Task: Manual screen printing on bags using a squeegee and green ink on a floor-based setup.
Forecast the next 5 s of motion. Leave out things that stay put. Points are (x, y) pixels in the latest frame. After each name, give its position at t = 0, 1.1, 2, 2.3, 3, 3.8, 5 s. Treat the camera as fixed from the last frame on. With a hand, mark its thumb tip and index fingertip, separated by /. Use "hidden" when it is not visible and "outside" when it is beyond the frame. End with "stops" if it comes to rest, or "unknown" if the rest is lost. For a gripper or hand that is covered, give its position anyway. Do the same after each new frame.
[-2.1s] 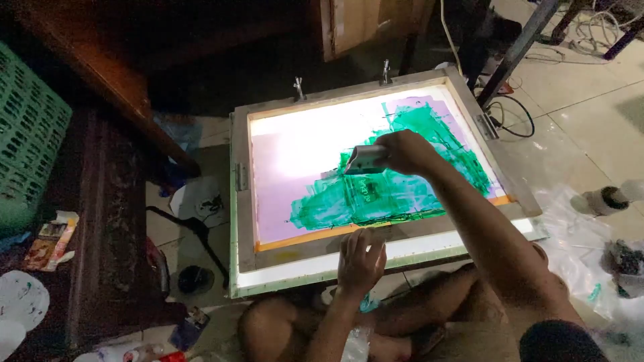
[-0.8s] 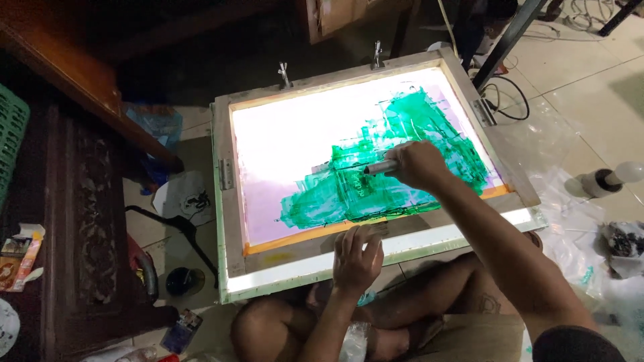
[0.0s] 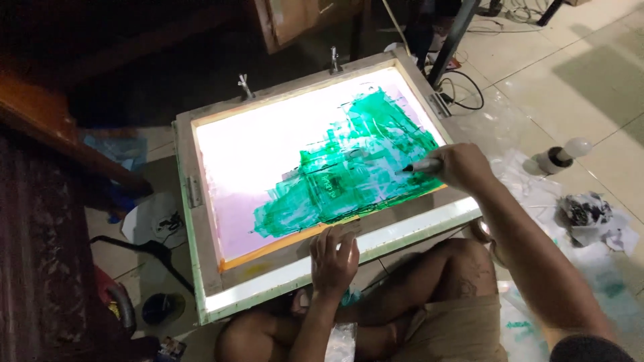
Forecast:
metal-handled squeegee: (426, 164) (403, 121) (430, 112) (422, 113) (413, 136) (334, 156) (314, 145)
right hand: (435, 171)/(429, 164) (409, 130)/(413, 118) (435, 121)/(446, 112) (426, 128)/(434, 108) (423, 144)/(424, 132) (344, 160)/(345, 153) (325, 149)/(323, 144)

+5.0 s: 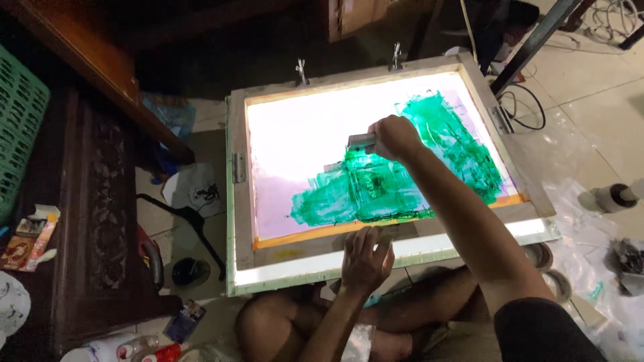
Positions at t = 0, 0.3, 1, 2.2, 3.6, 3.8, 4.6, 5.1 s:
metal-handled squeegee: (363, 143) (370, 164) (385, 227) (469, 212) (540, 239) (548, 259) (551, 287) (600, 280)
wooden screen printing frame: (374, 158) (374, 158) (374, 158) (374, 158) (401, 161) (409, 159) (425, 148) (424, 149)
left hand: (389, 241)/(385, 240) (389, 241)/(385, 242) (387, 242)/(386, 241) (388, 244)/(384, 242) (403, 245)/(396, 249) (400, 240)/(403, 240) (410, 204)/(413, 201) (413, 196)/(414, 192)
right hand: (373, 148)/(372, 142) (380, 165)/(382, 161) (391, 213)/(401, 210) (443, 201)/(479, 202) (481, 238)/(481, 219) (492, 263)/(486, 236) (528, 297)/(524, 262) (582, 291)/(589, 283)

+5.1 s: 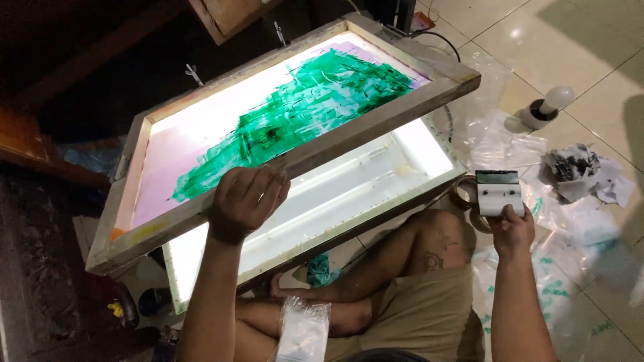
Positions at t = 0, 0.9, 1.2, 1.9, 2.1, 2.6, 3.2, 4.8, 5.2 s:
metal-handled squeegee: (499, 193) (478, 192) (472, 198) stops
wooden screen printing frame: (277, 126) (255, 127) (258, 126) (246, 127) (249, 126) (246, 130) (223, 75) hidden (142, 16)
left hand: (282, 173)/(277, 170) (279, 176)/(273, 174) (280, 172)/(274, 171) (275, 175)/(268, 175) (277, 172)/(269, 173) (277, 168)/(270, 163) (222, 90)/(217, 91) unknown
right hand: (510, 205)/(516, 195) (484, 204)/(495, 202) (434, 185)/(437, 181) (301, 174)/(302, 176) (305, 177)/(304, 177) (346, 178)/(344, 178) (348, 186)/(345, 185) (340, 185)/(336, 182) (337, 184)/(334, 184)

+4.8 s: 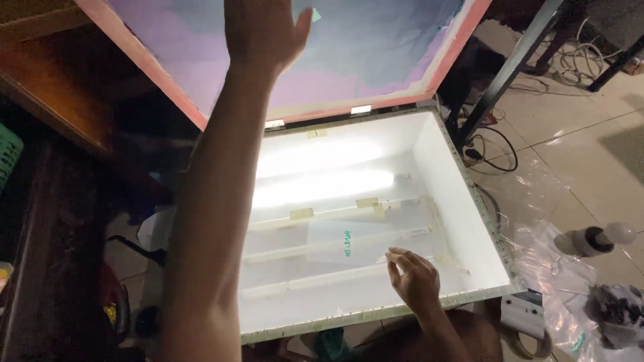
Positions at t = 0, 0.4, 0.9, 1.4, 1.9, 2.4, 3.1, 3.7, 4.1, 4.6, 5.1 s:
clear plastic bag with green print: (347, 242) (349, 243) (344, 239) (346, 238) (364, 233) (389, 222) (397, 227) (392, 229) (343, 246) (357, 252) (332, 237)
right hand: (392, 260)/(390, 256) (389, 259)/(387, 258) (394, 254)/(390, 252) (374, 244)/(384, 226) (403, 235)/(415, 216) (425, 233)/(437, 222) (423, 243)/(426, 226) (411, 248)/(412, 232) (371, 260)/(371, 241) (375, 261)/(374, 244) (365, 236)/(368, 222)

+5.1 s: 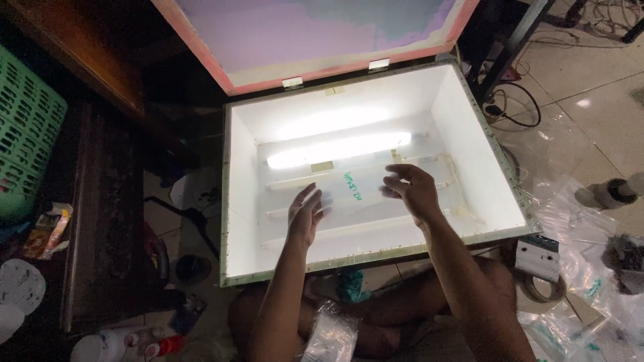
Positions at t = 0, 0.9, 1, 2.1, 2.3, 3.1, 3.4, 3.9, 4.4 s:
clear plastic bag with green print: (354, 187) (360, 189) (362, 189) (376, 233) (369, 230) (369, 230) (369, 230) (375, 232) (355, 294)
pack of clear plastic bags: (332, 334) (332, 334) (332, 334) (332, 334) (332, 334) outside outside outside (335, 356)
left hand: (315, 192)/(311, 186) (347, 200)/(332, 180) (345, 199)/(332, 180) (342, 215)/(342, 208) (337, 270)/(338, 265) (346, 331)/(345, 311) (345, 328)/(346, 319) (352, 324)/(351, 320) (297, 284)/(339, 273)
right hand: (386, 180)/(388, 169) (390, 194)/(394, 182) (394, 194)/(397, 187) (411, 262)/(422, 245) (416, 256)/(430, 249) (358, 331)/(352, 315) (356, 325)/(354, 313) (400, 274)/(403, 275) (344, 321)/(349, 316)

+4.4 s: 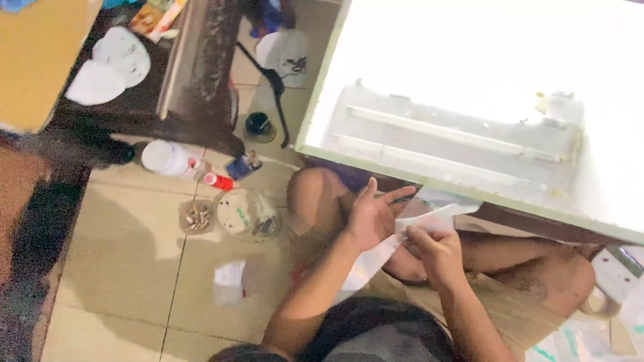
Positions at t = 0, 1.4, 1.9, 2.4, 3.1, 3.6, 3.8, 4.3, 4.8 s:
clear plastic bag with green print: (435, 209) (233, 221) (249, 231) (249, 231) (249, 231) hidden hidden hidden hidden
pack of clear plastic bags: (364, 267) (364, 267) (364, 267) (364, 267) (348, 254) (368, 249) (372, 252) (363, 239) (365, 241)
left hand: (370, 178)/(412, 188) (202, 234)/(203, 232) (227, 239)/(222, 239) (175, 246)/(168, 239) (364, 225)/(364, 207) (380, 243)/(398, 216) (373, 241)/(396, 224) (370, 237)/(381, 209) (367, 242)/(379, 218)
right hand: (407, 228)/(413, 227) (260, 213)/(262, 207) (278, 219)/(279, 215) (316, 204)/(309, 194) (389, 232)/(384, 220) (403, 227)/(396, 226) (406, 242)/(390, 217) (392, 234)/(393, 229) (390, 231)/(389, 226)

